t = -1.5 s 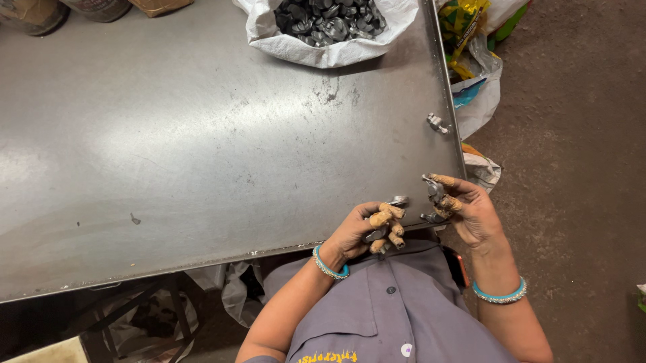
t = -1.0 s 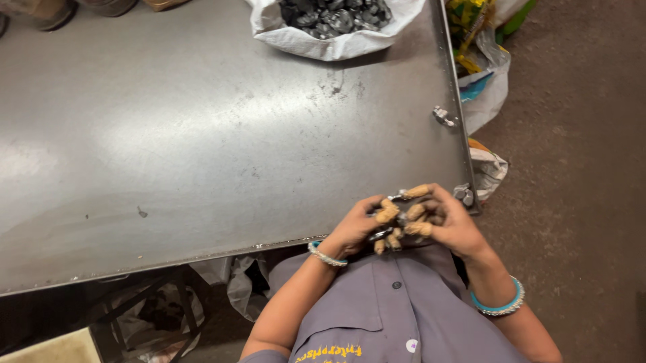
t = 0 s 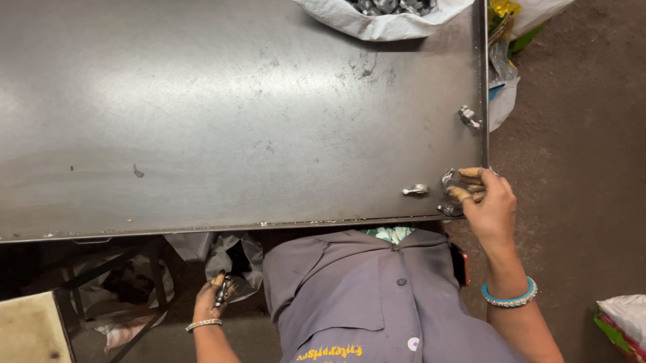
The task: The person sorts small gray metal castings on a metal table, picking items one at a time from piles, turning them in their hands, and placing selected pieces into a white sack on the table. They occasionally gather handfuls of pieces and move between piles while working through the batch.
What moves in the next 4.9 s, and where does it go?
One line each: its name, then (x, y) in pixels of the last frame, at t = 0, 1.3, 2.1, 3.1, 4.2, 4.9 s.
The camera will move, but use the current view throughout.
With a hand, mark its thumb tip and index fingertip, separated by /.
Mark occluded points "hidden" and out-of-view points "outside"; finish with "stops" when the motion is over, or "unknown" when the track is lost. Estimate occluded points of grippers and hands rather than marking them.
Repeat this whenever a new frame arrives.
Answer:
handful of gray metal castings: (221, 290) (177, 283) (398, 210) (389, 220) (389, 215) (387, 214)
small gray metal casting: (449, 210) (449, 210) (446, 212) (435, 201) (462, 191) (475, 195)
left hand: (225, 262)/(229, 261) (150, 254)/(163, 252) (405, 173)/(421, 200) (389, 185)/(420, 195) (384, 182)/(410, 202) (384, 183)/(408, 201)
right hand: (454, 188)/(466, 172) (461, 184)/(471, 170) (458, 213)/(462, 198) (456, 202)/(459, 181) (463, 196)/(485, 176) (487, 209)/(482, 182)

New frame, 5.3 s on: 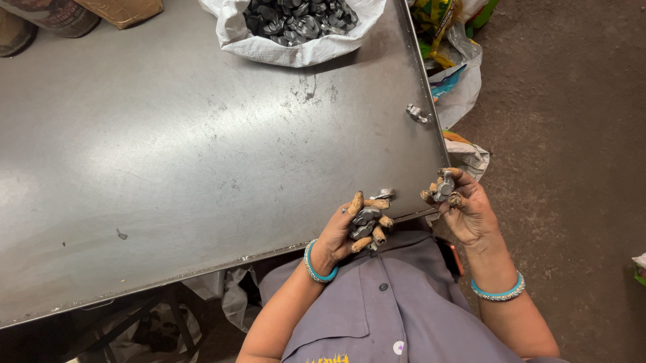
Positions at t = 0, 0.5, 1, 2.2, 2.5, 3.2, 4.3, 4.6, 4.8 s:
handful of gray metal castings: (364, 223) (365, 224) (366, 223) (369, 230) (370, 234) (271, 280) (230, 355) (200, 335) (181, 308)
small gray metal casting: (444, 187) (440, 186) (438, 187) (432, 186) (408, 205) hidden hidden hidden hidden
small gray metal casting: (384, 195) (384, 195) (384, 195) (384, 195) (384, 195) hidden (393, 190) (403, 180) (415, 178)
left hand: (355, 194)/(383, 205) (356, 194)/(384, 206) (355, 193)/(384, 206) (369, 207)/(389, 204) (378, 216)/(385, 217) (277, 267)/(282, 269) (219, 325)/(224, 326) (186, 315)/(191, 306) (173, 300)/(184, 288)
right hand: (458, 198)/(447, 174) (448, 198)/(444, 178) (446, 198)/(449, 169) (443, 195)/(434, 171) (413, 217)/(417, 184) (341, 236)/(330, 204) (399, 197)/(396, 174) (407, 188)/(412, 169) (424, 180)/(419, 167)

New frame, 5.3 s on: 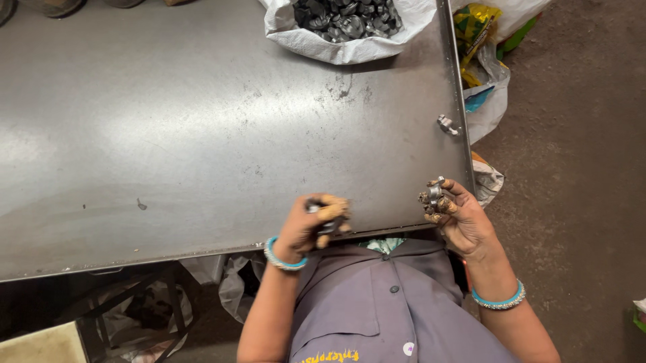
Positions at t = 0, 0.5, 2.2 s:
handful of gray metal castings: (327, 222) (331, 233) (234, 310)
small gray metal casting: (435, 194) (364, 224) hidden
left hand: (337, 210)/(341, 206) (347, 228)/(344, 229) (225, 287)/(229, 284)
right hand: (447, 201)/(440, 185) (381, 218)/(375, 200) unknown

